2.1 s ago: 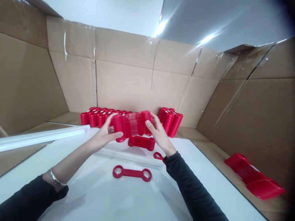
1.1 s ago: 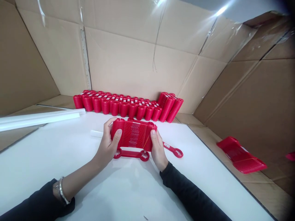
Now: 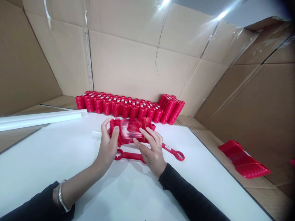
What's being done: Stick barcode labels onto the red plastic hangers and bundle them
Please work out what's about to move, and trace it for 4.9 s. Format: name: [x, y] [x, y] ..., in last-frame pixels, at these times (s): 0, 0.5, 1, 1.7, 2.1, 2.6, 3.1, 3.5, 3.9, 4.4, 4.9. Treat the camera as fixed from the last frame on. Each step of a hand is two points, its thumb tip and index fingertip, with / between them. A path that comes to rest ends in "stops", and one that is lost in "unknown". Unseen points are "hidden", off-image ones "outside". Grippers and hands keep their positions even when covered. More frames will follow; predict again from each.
bundle of red plastic hangers: [130, 131] [133, 134] [132, 131] [133, 134] [133, 136] [133, 136] [134, 137] [134, 137] [134, 135] [136, 136] [137, 138]
left hand: [117, 126]/[113, 119] [122, 130]/[118, 121] [121, 128]/[117, 119] [123, 130]/[119, 121] [124, 132]/[120, 122] [125, 133]/[121, 123] [127, 135]/[125, 124] [127, 133]/[124, 123] [124, 130]/[120, 121] [122, 129]/[118, 119] [122, 130]/[121, 121]
right hand: [141, 144]/[133, 140] [133, 144]/[133, 143] [136, 143]/[137, 141] [139, 141]/[136, 139] [137, 143]/[135, 142] [136, 144]/[134, 143] [135, 144]/[133, 142] [136, 144]/[135, 143] [140, 142]/[138, 140] [152, 131]/[148, 127] [152, 131]/[147, 127]

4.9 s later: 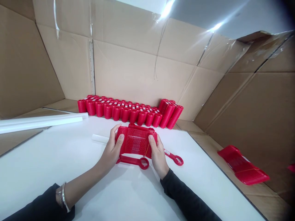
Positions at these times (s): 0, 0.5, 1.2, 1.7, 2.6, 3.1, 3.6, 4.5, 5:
bundle of red plastic hangers: [136, 141] [131, 138] [131, 140] [132, 138] [134, 142] [134, 145] [134, 138] [104, 120] [102, 121]
white barcode label strip: [100, 138] [100, 138] [100, 138] [100, 138] [100, 138] [100, 138] [100, 138] [100, 138] [121, 145]
left hand: [122, 133]/[121, 125] [118, 131]/[117, 123] [122, 135]/[120, 126] [120, 132]/[118, 124] [126, 139]/[126, 128] [129, 141]/[128, 129] [118, 129]/[117, 120] [97, 119]/[94, 111] [104, 125]/[107, 118]
right hand: [150, 135]/[146, 131] [137, 150]/[133, 139] [130, 153]/[130, 143] [140, 147]/[135, 134] [144, 142]/[140, 133] [142, 145]/[137, 132] unknown

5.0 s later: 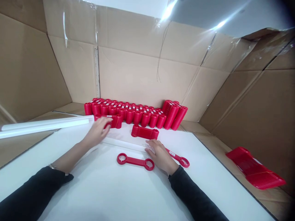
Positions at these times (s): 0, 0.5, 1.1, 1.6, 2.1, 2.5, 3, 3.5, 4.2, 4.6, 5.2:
white barcode label strip: [127, 145] [132, 147] [130, 148] [133, 143] stops
small white barcode label: hidden hidden hidden [132, 145] [136, 149] [137, 148] [139, 158] [140, 162] stops
left hand: [109, 126]/[112, 120] [117, 144]/[119, 140] [124, 144]/[125, 145] [131, 141]/[129, 145] [135, 146]/[132, 150] [135, 148]/[135, 149] [124, 163]/[126, 163] [129, 167]/[130, 166] [129, 167]/[130, 165] [129, 167]/[133, 165] [131, 168]/[138, 168]
right hand: [147, 148]/[144, 143] [149, 154]/[148, 151] [143, 152]/[140, 149] [144, 147]/[142, 147] [139, 149]/[139, 151] [140, 148]/[140, 151] [142, 153]/[143, 158] [143, 158]/[146, 163] [143, 159]/[147, 164] [142, 159]/[145, 164] [142, 159]/[144, 165]

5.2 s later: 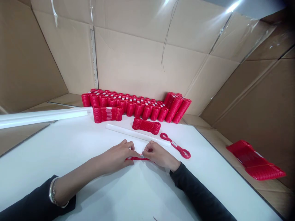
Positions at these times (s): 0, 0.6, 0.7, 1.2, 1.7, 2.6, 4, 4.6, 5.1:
white barcode label strip: [138, 135] [138, 135] [138, 135] [138, 135] [138, 135] [138, 135] [144, 143] [137, 134] [137, 134]
red double-ring plastic hanger: [140, 158] [141, 158] [141, 158] [140, 156] [180, 136] [179, 145] stops
red double-ring plastic hanger: hidden hidden hidden hidden [145, 155] [146, 156] [143, 158] [141, 147] [139, 148]
small white barcode label: [142, 157] [143, 157] [144, 157] [142, 157] [181, 138] hidden [178, 142] stops
small white barcode label: hidden hidden hidden hidden hidden hidden hidden [146, 138] [142, 146]
left hand: [133, 161]/[141, 161] [134, 162]/[140, 163] [134, 163]/[140, 163] [131, 160]/[136, 157] [134, 157]/[139, 146] [134, 157]/[136, 157] [135, 159]/[138, 157] [133, 156]/[132, 153] [133, 155]/[132, 153]
right hand: [144, 152]/[147, 158] [145, 154]/[148, 151] [145, 156]/[147, 151] [146, 160]/[141, 156] [178, 137]/[178, 138] [171, 131]/[167, 129] [137, 141]/[134, 142] [148, 136]/[149, 139] [144, 142]/[146, 149]

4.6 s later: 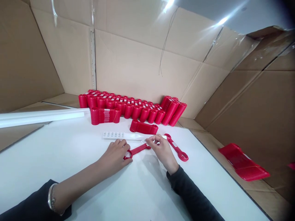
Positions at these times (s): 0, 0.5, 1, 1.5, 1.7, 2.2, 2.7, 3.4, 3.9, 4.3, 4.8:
red double-ring plastic hanger: [138, 149] [137, 151] [137, 150] [136, 150] [136, 150] [136, 150] [138, 150] [138, 152] [175, 132] [176, 148] [179, 147]
small white barcode label: [144, 141] [139, 149] [138, 149] [138, 149] [138, 149] [138, 149] [139, 150] [140, 152] hidden hidden hidden
left hand: [131, 159]/[129, 155] [131, 158]/[130, 155] [131, 158]/[130, 155] [131, 158]/[130, 155] [130, 158]/[130, 155] [131, 158]/[130, 156] [131, 159]/[130, 155] [131, 158]/[131, 155] [131, 158]/[134, 149] [131, 158]/[133, 155] [129, 155]/[132, 148]
right hand: [146, 138]/[146, 142] [142, 145]/[144, 151] [141, 145]/[142, 151] [141, 145]/[142, 151] [141, 145]/[141, 150] [141, 146]/[141, 150] [142, 146]/[145, 142] [140, 151]/[138, 147] [173, 136]/[174, 138] [172, 142]/[174, 145] [177, 143]/[177, 141]

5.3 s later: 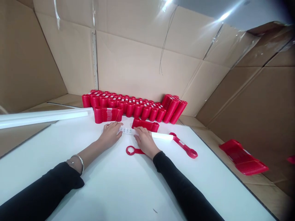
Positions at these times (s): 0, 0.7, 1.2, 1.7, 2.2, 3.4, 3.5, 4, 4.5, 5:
small white barcode label: hidden [138, 135] [148, 145] [148, 147] [148, 147] [146, 150] stops
left hand: [121, 131]/[123, 126] [124, 135]/[126, 132] [138, 158]/[140, 154] [138, 162]/[139, 158] [139, 160]/[140, 161] [138, 159]/[141, 160] [138, 159]/[141, 160] [138, 159]/[141, 160] [138, 157]/[140, 160] [137, 156]/[141, 151]
right hand: [136, 135]/[133, 128] [141, 134]/[140, 136] [151, 141]/[150, 145] [150, 143]/[149, 147] [150, 143]/[149, 147] [149, 147]/[147, 150] [149, 147]/[147, 150] [148, 148]/[148, 151] [146, 145]/[152, 138] [147, 151]/[145, 149]

